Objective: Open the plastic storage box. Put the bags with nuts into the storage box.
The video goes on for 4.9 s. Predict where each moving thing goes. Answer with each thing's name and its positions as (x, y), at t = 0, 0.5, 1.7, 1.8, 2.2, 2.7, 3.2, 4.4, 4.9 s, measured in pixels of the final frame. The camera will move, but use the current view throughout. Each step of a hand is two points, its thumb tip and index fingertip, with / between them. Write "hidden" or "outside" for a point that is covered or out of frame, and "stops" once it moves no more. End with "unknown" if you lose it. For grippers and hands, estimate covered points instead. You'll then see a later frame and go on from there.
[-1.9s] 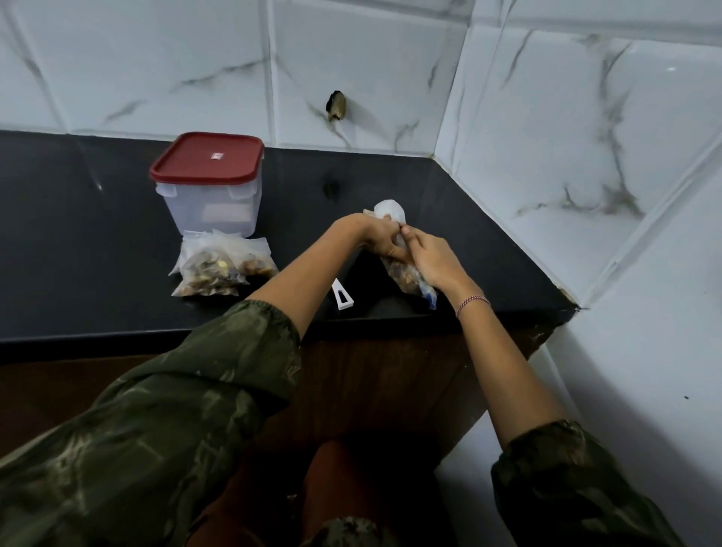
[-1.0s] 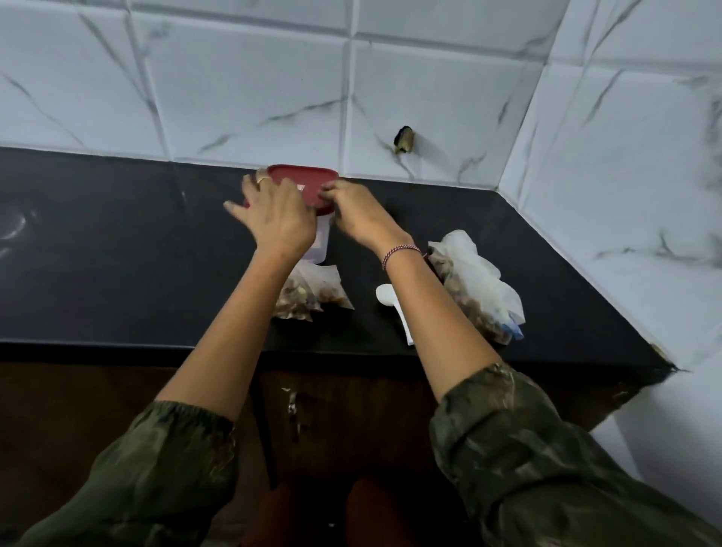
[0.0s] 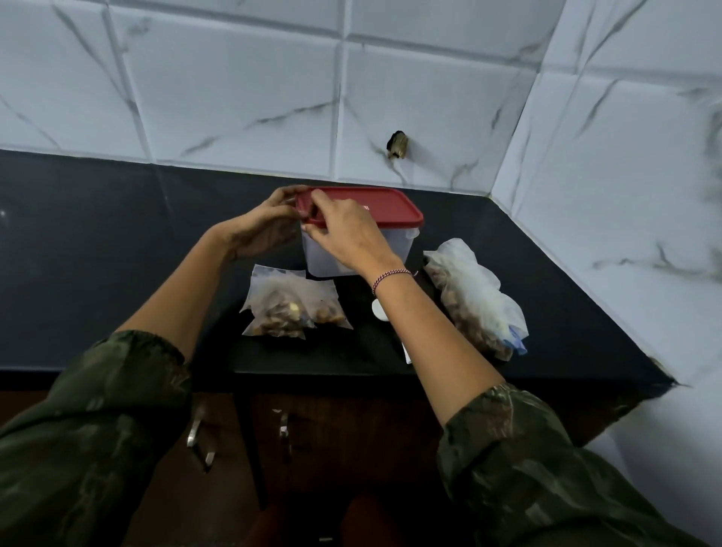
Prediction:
clear plastic storage box: (361, 242) (357, 237) (351, 231) stops
red plastic lid: (361, 206) (355, 203) (379, 135) (393, 126) (386, 118) (307, 113) (221, 193) (226, 234) (233, 239)
left hand: (308, 221)/(312, 195) (315, 250)/(298, 185) (316, 253)/(314, 201) (314, 252)/(316, 202) (300, 231)/(280, 193) (257, 156)/(261, 164) (177, 200)/(174, 200) (193, 241)/(176, 235) (262, 183)/(259, 193)
right hand: (302, 223)/(313, 201) (295, 208)/(305, 204) (367, 67)/(372, 85) (390, 60)/(394, 71) (413, 69)/(410, 78) (360, 96)/(350, 100) (255, 161)/(259, 128) (234, 254)/(235, 247) (280, 177)/(277, 170)

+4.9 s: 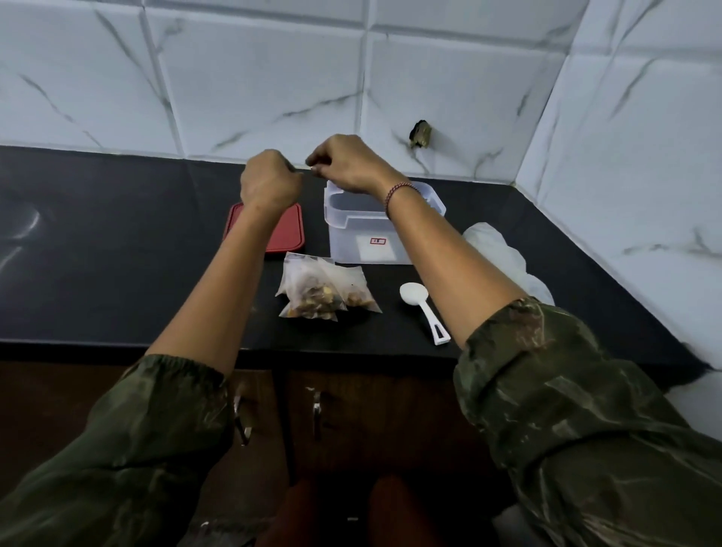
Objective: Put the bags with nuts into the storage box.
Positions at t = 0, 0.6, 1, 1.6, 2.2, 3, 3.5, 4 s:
large plastic bag of nuts: (507, 263) (507, 263) (509, 288) (518, 283) (524, 285) (519, 290) (552, 243) (430, 159)
left hand: (296, 174)/(293, 183) (454, 214)/(455, 217) (477, 280)/(479, 257) (491, 277)/(489, 249) (496, 288)/(486, 262) (502, 301)/(490, 270) (529, 251)/(515, 219) (404, 159)/(410, 158)
right hand: (314, 167)/(310, 161) (471, 199)/(470, 200) (492, 267)/(502, 269) (528, 274)/(493, 257) (520, 318)/(541, 266) (531, 298)/(542, 297) (572, 253)/(579, 236) (454, 166)/(454, 146)

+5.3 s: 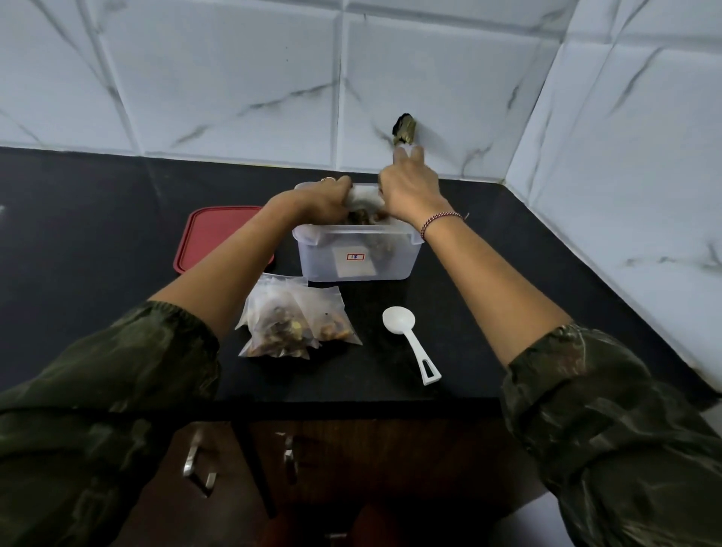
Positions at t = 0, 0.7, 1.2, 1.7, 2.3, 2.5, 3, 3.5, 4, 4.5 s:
large plastic bag of nuts: (367, 211) (364, 212) (363, 235) (363, 237) (364, 240) (361, 244) (361, 248) stops
left hand: (346, 207)/(341, 194) (344, 210)/(351, 186) (374, 213)/(358, 198) (344, 217)/(357, 211) (348, 225)/(355, 215) (349, 228)/(352, 225) (351, 230)/(353, 234) (295, 196)/(297, 206) (280, 279)/(258, 295) (292, 278)/(281, 287)
right hand: (384, 197)/(388, 186) (384, 211)/(382, 212) (387, 224)/(361, 211) (393, 218)/(380, 211) (393, 227)/(369, 219) (390, 228)/(373, 229) (394, 225)/(371, 225) (330, 206)/(330, 209) (335, 313)/(320, 281) (329, 317)/(323, 274)

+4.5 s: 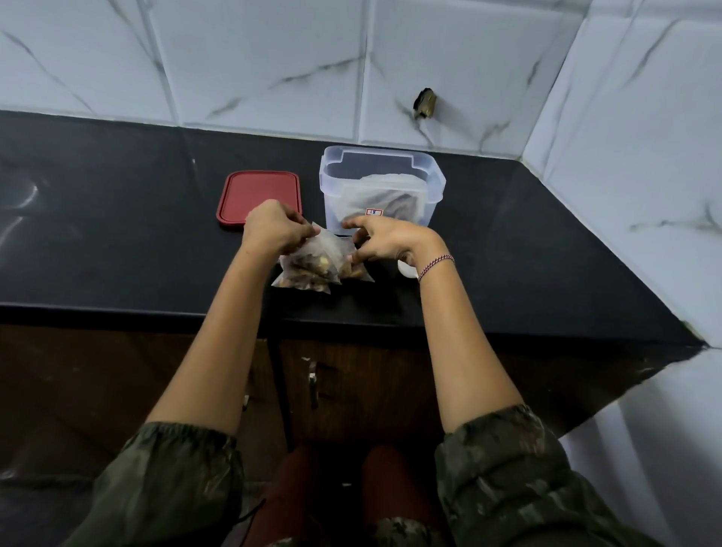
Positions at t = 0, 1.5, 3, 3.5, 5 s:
small pouches of mixed nuts: (318, 261) (376, 117) (356, 186) (366, 200) (382, 213)
left hand: (319, 227)/(310, 234) (367, 84)/(364, 82) (352, 169)/(344, 154) (348, 183)/(352, 184) (368, 198)/(370, 194)
right hand: (350, 260)/(346, 227) (394, 99)/(400, 76) (365, 176)/(366, 163) (379, 188)/(363, 190) (391, 205)/(380, 199)

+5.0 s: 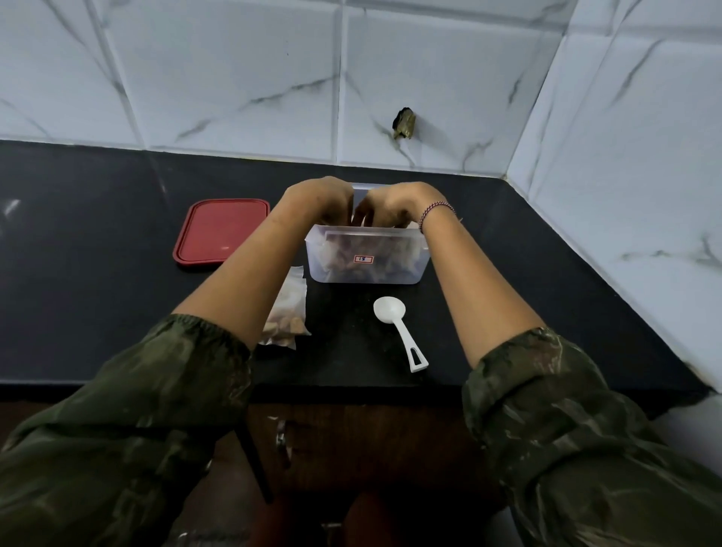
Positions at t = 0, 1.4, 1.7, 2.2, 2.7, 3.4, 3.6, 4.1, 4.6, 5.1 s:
small zip pouch of nuts: (287, 311) (287, 311) (287, 311) (287, 311) (269, 307) (268, 309) (269, 298) (308, 235) (362, 166) (354, 187)
left hand: (341, 232)/(344, 226) (310, 217)/(304, 218) (309, 217)/(303, 224) (284, 204)/(276, 219) (262, 271)/(245, 286) (263, 284)/(257, 279) (264, 271)/(254, 269) (301, 195)/(273, 196) (344, 130)/(334, 140) (336, 189)/(328, 179)
right hand: (366, 238)/(355, 231) (393, 217)/(398, 215) (396, 225)/(400, 226) (354, 207)/(351, 209) (278, 297)/(308, 277) (270, 315)/(308, 254) (279, 287)/(293, 269) (340, 197)/(325, 211) (381, 151)/(377, 162) (371, 182)/(382, 167)

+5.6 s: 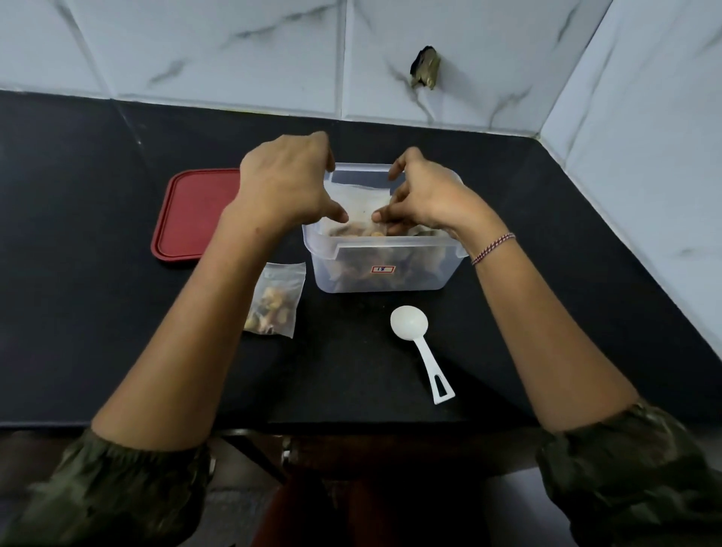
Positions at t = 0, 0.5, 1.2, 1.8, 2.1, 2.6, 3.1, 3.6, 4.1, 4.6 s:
small zip pouch of nuts: (359, 217) (358, 230) (355, 242) stops
small zip pouch of nuts: (275, 300) (275, 300) (275, 300) (275, 300) (264, 297) (264, 294) (265, 290) (312, 284) (383, 193) (376, 189)
left hand: (352, 209)/(330, 164) (364, 230)/(347, 211) (363, 207)/(356, 194) (271, 213)/(256, 219) (252, 264)/(233, 263) (253, 287)/(225, 261) (240, 266)/(239, 269) (295, 244)/(293, 233) (379, 128)/(369, 150) (352, 162)/(347, 161)
right hand: (371, 216)/(386, 180) (365, 235)/(360, 205) (362, 220)/(359, 196) (281, 234)/(285, 224) (288, 300)/(282, 285) (281, 332)/(277, 308) (269, 305)/(288, 293) (330, 245)/(335, 252) (418, 142)/(405, 141) (397, 154)/(394, 161)

